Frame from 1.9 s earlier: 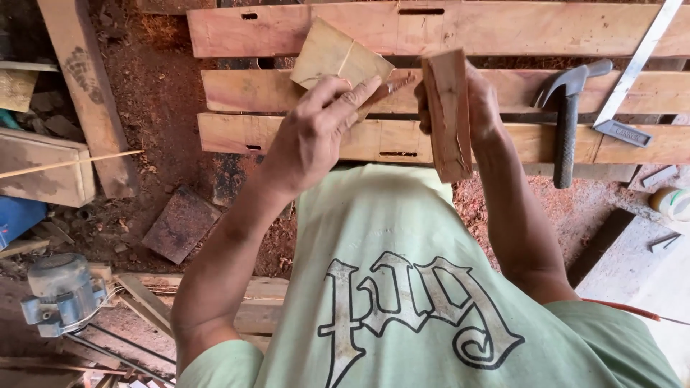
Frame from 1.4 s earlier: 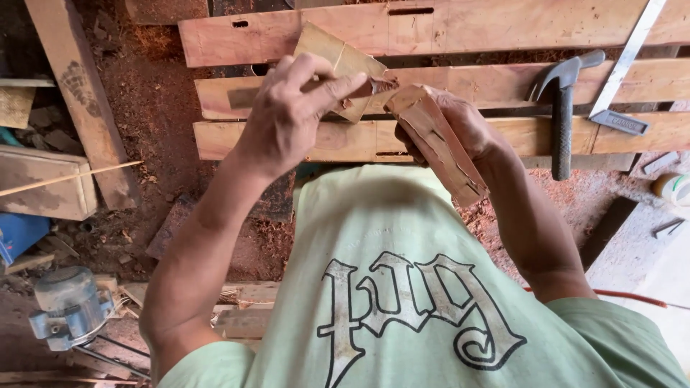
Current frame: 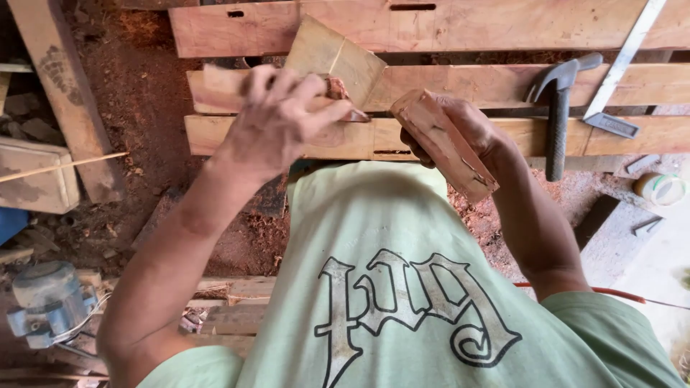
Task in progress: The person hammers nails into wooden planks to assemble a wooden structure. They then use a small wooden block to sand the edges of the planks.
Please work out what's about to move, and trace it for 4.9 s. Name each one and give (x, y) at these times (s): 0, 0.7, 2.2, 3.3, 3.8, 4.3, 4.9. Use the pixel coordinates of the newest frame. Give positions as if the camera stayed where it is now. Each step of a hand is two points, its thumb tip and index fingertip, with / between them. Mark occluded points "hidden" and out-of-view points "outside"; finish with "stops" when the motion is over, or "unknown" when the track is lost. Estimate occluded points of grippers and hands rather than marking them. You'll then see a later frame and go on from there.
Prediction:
wooden block with two nails: (445, 145) (496, 69) (522, 51) (517, 64) stops
thin wooden putty stick: (334, 110) (304, 108) (325, 101) (317, 107) (328, 113) (329, 127) (319, 115)
left hand: (336, 109)/(352, 103) (295, 123)/(299, 101) (320, 118)/(320, 94) (304, 128)/(314, 107) (317, 137)/(326, 113) (314, 143)/(326, 123) (304, 138)/(313, 116)
right hand: (422, 99)/(407, 133) (508, 41)/(481, 40) (525, 49)/(490, 33) (489, 134)/(474, 130) (358, 140)/(359, 111) (380, 115)/(373, 92) (360, 106)/(356, 49)

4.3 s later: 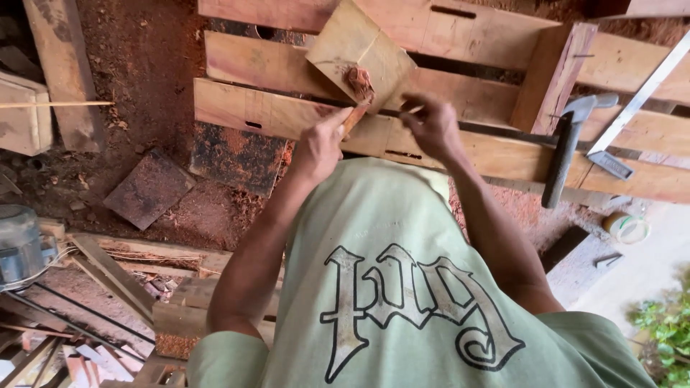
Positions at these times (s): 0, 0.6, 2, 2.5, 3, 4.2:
wooden block with two nails: (645, 8) (645, 8) (475, 110) (443, 125) (439, 126) (445, 124)
thin wooden putty stick: (354, 116) (347, 102) (406, 83) (440, 82) (437, 92) (417, 125)
left hand: (336, 130)/(351, 111) (327, 123)/(340, 102) (391, 101)/(404, 79) (421, 102)/(436, 74) (409, 107)/(432, 84) (404, 121)/(411, 128)
right hand: (406, 113)/(404, 89) (389, 100)/(400, 41) (477, 145)/(511, 113) (440, 163)/(476, 135) stops

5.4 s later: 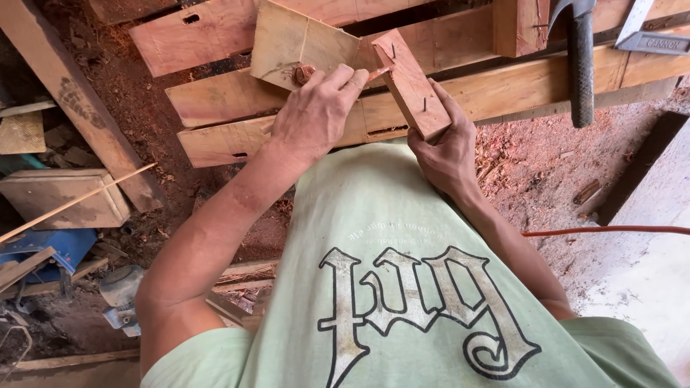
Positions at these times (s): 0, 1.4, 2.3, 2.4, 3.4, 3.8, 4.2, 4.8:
thin wooden putty stick: (372, 75) (396, 109) (386, 116) (387, 118) (400, 151) (368, 54) (355, 40) (387, 98)
left hand: (351, 85)/(362, 71) (367, 137)/(389, 107) (352, 133)/(378, 107) (351, 137)/(378, 110) (362, 151)/(386, 133) (327, 78)/(362, 48) (326, 60)/(353, 31) (359, 118)/(386, 101)
right hand: (415, 132)/(433, 81) (409, 120)/(433, 74) (404, 126)/(422, 80) (405, 126)/(421, 80) (393, 132)/(428, 80) (416, 130)/(437, 82) stops

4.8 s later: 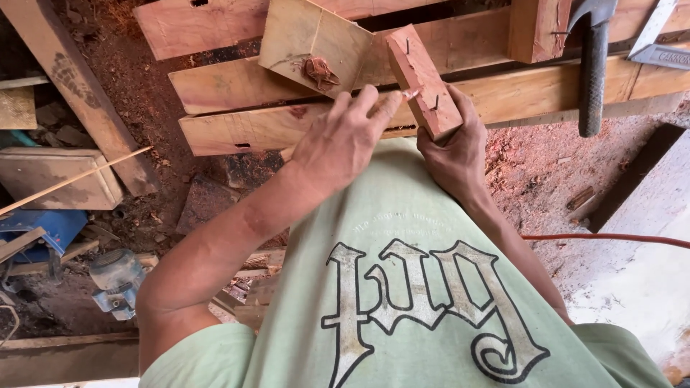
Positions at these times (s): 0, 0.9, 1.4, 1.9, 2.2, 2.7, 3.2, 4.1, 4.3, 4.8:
wooden block with two nails: (423, 83) (409, 99) (411, 92) (458, 47) (409, 62) (412, 56) (428, 97) (425, 112) (422, 113) (416, 106)
thin wooden putty stick: (399, 99) (317, 87) (331, 117) (308, 92) (319, 86) (331, 102) (396, 53) (382, 59) (376, 72) (383, 109)
left hand: (369, 118)/(397, 103) (296, 116)/(308, 89) (317, 131)/(323, 107) (300, 116)/(301, 89) (303, 123)/(310, 86) (320, 121)/(323, 93) (374, 85)/(390, 50) (363, 109)/(370, 58) (346, 111)/(364, 72) (343, 125)/(374, 103)
right hand: (423, 132)/(443, 84) (419, 145)/(430, 97) (422, 139)/(440, 93) (513, 40)/(477, 11) (443, 53)/(448, 27) (458, 44)/(441, 25) (424, 74)/(398, 88) (415, 84)/(395, 96) (424, 69)/(405, 88) (431, 59)/(403, 79)

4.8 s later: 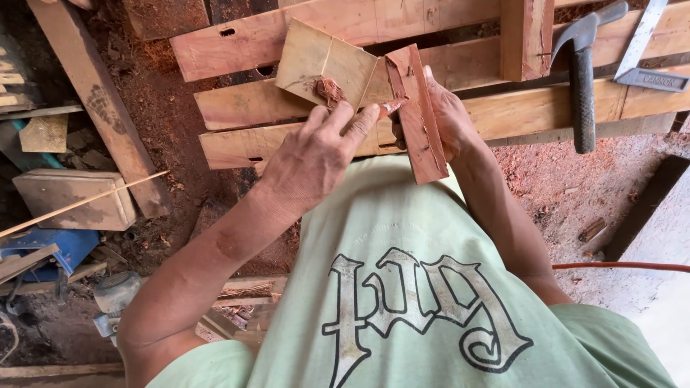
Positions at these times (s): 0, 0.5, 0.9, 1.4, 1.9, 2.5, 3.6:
wooden block with two nails: (415, 114) (418, 106) (421, 106) (415, 121) (419, 109) (413, 118) (409, 99)
thin wooden putty stick: (384, 109) (394, 140) (384, 166) (355, 76) (379, 91) (349, 77) (387, 150)
left hand: (347, 123)/(375, 103) (356, 156)/(385, 134) (355, 171)/(381, 157) (340, 104)/(361, 76) (350, 127)/(372, 98) (315, 99)/(340, 70) (347, 165)/(382, 142)
right hand: (428, 70)/(403, 91) (426, 63)/(399, 91) (410, 77)/(400, 98) (415, 70)/(396, 105) (417, 77)/(406, 93) (396, 76)/(392, 100) (415, 59)/(391, 93)

